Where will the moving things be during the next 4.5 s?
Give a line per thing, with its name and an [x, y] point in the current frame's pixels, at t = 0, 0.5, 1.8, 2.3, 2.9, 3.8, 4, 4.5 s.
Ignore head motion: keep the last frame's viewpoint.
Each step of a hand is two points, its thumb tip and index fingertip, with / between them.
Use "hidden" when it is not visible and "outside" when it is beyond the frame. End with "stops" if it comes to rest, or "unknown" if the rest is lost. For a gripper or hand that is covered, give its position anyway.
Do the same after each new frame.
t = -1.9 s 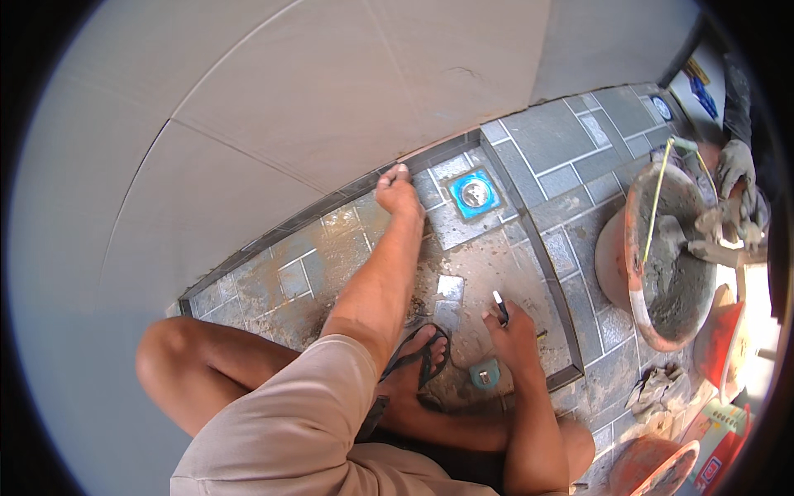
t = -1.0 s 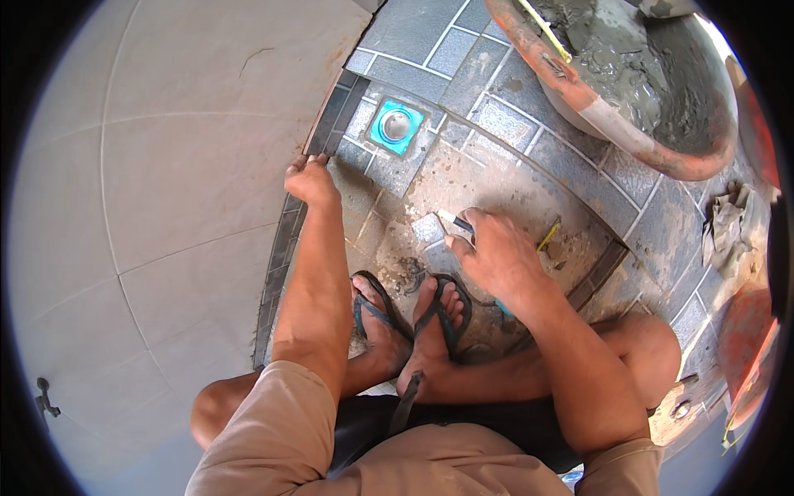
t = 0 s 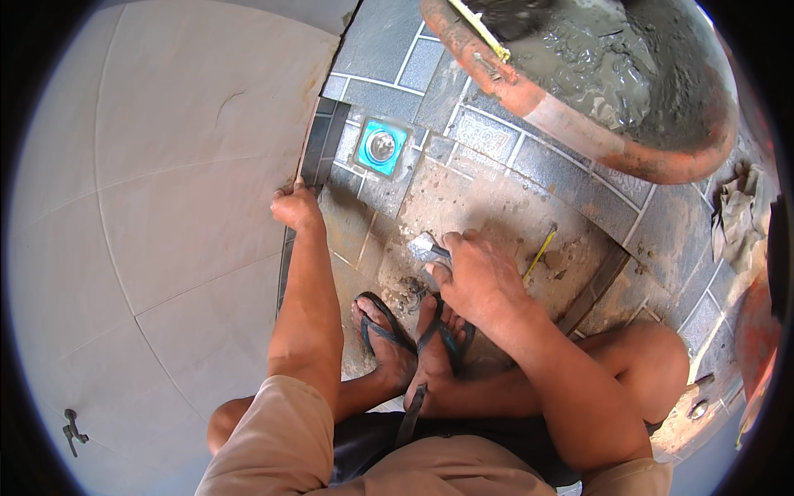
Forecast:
gray brick-pattern tile piece: [311, 161] [312, 159] [419, 346] [415, 324] [566, 413] [571, 432] [565, 433] [568, 421]
black marker with white cap: [437, 250] [433, 254] [480, 303] [749, 385] [658, 433] [661, 478] [659, 455] [686, 420]
left hand: [300, 179]/[299, 189] [305, 179]/[296, 191] [405, 341]/[407, 314] [380, 311]/[398, 289] [562, 413]/[594, 378] [578, 430]/[601, 407] [576, 430]/[600, 403] [578, 416]/[599, 388]
right hand: [439, 268]/[453, 252] [437, 273]/[450, 256] [445, 331]/[453, 322] [740, 385]/[740, 383] [655, 427]/[651, 428] [680, 480]/[664, 452] [639, 452]/[664, 427] [681, 410]/[684, 394]

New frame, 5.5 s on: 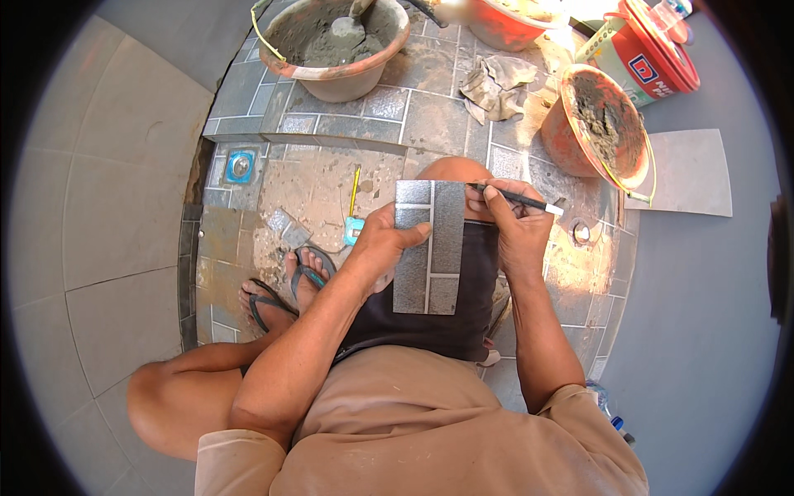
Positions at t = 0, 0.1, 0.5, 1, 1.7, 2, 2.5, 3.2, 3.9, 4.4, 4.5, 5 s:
gray brick-pattern tile piece: [429, 247] [429, 247] [429, 246] [429, 247] [428, 247] [427, 247] [428, 247] [426, 247] [425, 247] [425, 249] [424, 249] [342, 216]
black marker with white cap: [516, 198] [515, 197] [513, 193] [511, 196] [508, 215] [508, 226] [506, 245] [502, 282] [499, 308] [499, 322] [518, 306] [449, 155]
left hand: [427, 228]/[431, 212] [428, 227]/[432, 211] [428, 228]/[433, 210] [427, 230]/[432, 211] [426, 229]/[432, 210] [426, 228]/[432, 210] [426, 229]/[432, 211] [425, 228]/[430, 210] [425, 229]/[430, 209] [424, 228]/[428, 209] [422, 228]/[427, 208] [329, 199]/[337, 177]
right hand: [490, 190]/[491, 183] [488, 189]/[489, 183] [484, 186]/[485, 181] [482, 188]/[483, 184] [481, 209]/[481, 205] [482, 218]/[482, 214] [480, 240]/[478, 237] [476, 278]/[474, 274] [475, 308]/[471, 305] [472, 321]/[472, 321] [492, 304]/[489, 307] [422, 168]/[418, 163]

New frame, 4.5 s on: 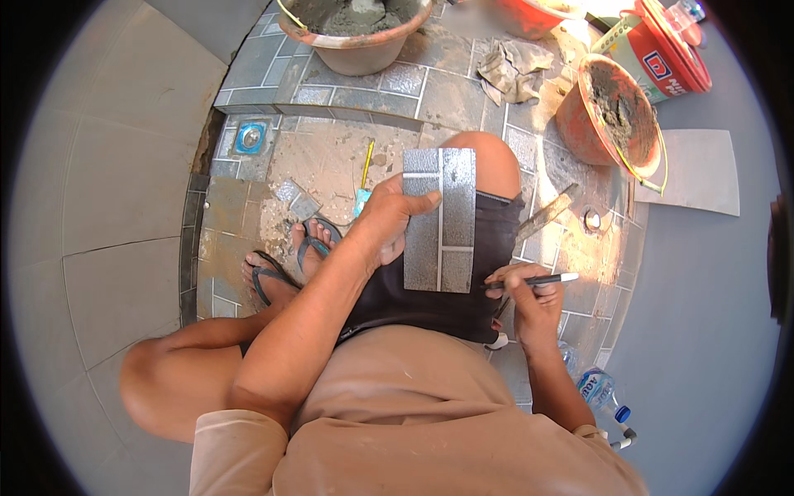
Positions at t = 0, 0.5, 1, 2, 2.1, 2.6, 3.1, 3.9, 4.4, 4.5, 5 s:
gray brick-pattern tile piece: [439, 219] [357, 180] [293, 190] [209, 137] [209, 138] [205, 142] [208, 162] [210, 160] [207, 157] [206, 155] [214, 146]
black marker with white cap: [533, 281] [470, 123] [312, 127] [321, 141] [321, 140] [319, 136] [337, 135] [338, 147] [329, 143] [327, 143] [323, 122]
left hand: [439, 197]/[444, 179] [346, 162]/[354, 142] [276, 208]/[278, 201] [207, 148]/[200, 146] [208, 149]/[200, 148] [198, 141]/[197, 143] [235, 157]/[213, 149] [241, 152]/[223, 147] [221, 153]/[204, 145] [217, 153]/[206, 146] [219, 159]/[214, 158]
right hand: [508, 278]/[504, 281] [444, 134]/[438, 131] [304, 145]/[313, 156] [316, 149]/[323, 150] [316, 148]/[322, 151] [315, 147]/[321, 149] [329, 150]/[338, 154] [332, 160]/[334, 159] [321, 155]/[323, 155] [319, 154]/[321, 154] [311, 128]/[311, 138]

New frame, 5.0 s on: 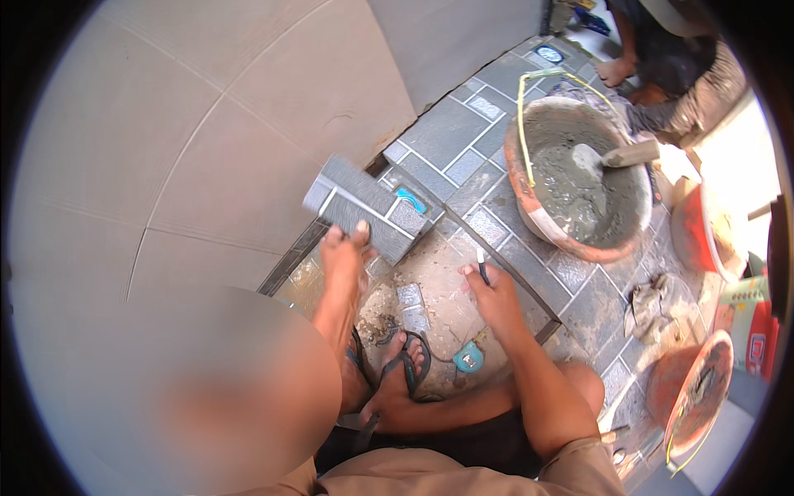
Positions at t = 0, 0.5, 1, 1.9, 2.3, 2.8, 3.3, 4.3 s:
gray brick-pattern tile piece: [366, 210] [507, 363] [533, 394] stops
black marker with white cap: [483, 269] [617, 442] [602, 454] [601, 443] [600, 444] [597, 448] [586, 454] [566, 469]
left hand: [364, 228]/[359, 220] [502, 387]/[515, 361] [527, 415]/[541, 395] stops
right hand: [470, 270]/[463, 275] [612, 424]/[616, 413] [596, 439]/[598, 432] [594, 429]/[596, 422] [591, 428]/[593, 423] [586, 432]/[587, 428] [577, 439]/[578, 435] [553, 454]/[553, 452]

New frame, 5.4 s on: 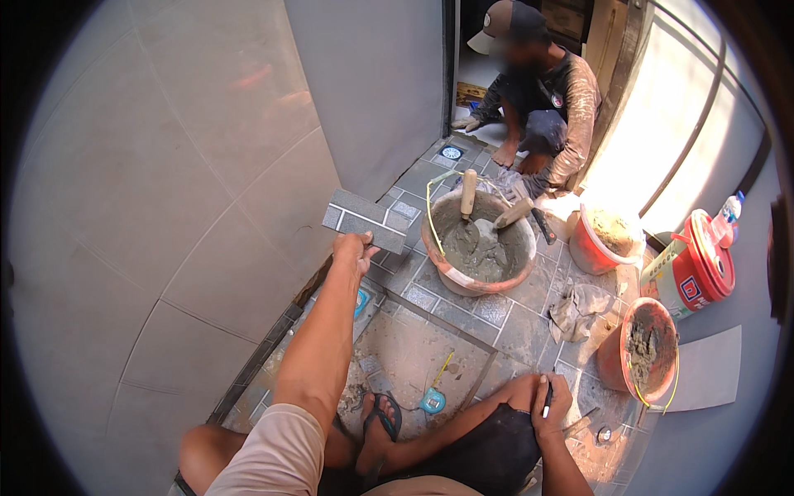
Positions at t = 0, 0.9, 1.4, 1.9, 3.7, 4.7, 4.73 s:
gray brick-pattern tile piece: [366, 222] [427, 211] [436, 208] [435, 207] hidden [509, 174] [509, 174]
black marker with white cap: [547, 399] hidden hidden hidden [588, 427] [559, 445] [561, 450]
left hand: [369, 233]/[364, 230] [431, 197]/[429, 196] [430, 198]/[428, 200] [422, 196]/[424, 201] [189, 387]/[182, 403] [211, 406]/[215, 385] [221, 412]/[226, 392]
right hand: [546, 379]/[544, 378] [544, 385]/[544, 381] [543, 382]/[542, 378] [544, 387]/[543, 382] [582, 424]/[584, 425] [546, 460]/[557, 462] [548, 462]/[559, 465]

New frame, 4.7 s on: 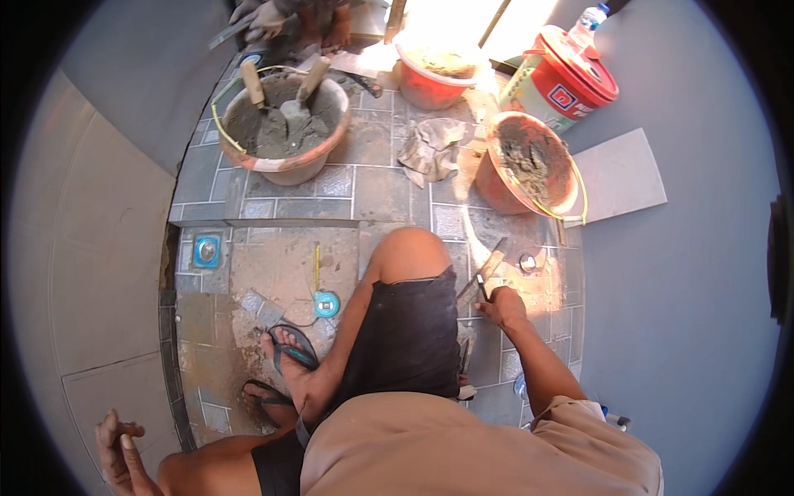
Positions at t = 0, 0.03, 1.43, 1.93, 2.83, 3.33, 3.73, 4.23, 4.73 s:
black marker with white cap: [483, 288] [488, 291] [496, 310] [496, 310] hidden hidden hidden hidden hidden
white cigarette: hidden hidden [250, 285] [98, 414] [138, 455] outside stops
left hand: [126, 436]/[118, 415] [133, 436]/[125, 414] [257, 329]/[242, 272] [114, 429]/[92, 406] [154, 470]/[135, 451] outside outside stops
right hand: [479, 307]/[493, 305] [482, 309]/[496, 307] [526, 158]/[525, 153] [531, 144]/[524, 148] [266, 249]/[268, 247] [205, 330]/[194, 323] [202, 328]/[189, 321] [197, 325]/[189, 316] [195, 325]/[188, 319]

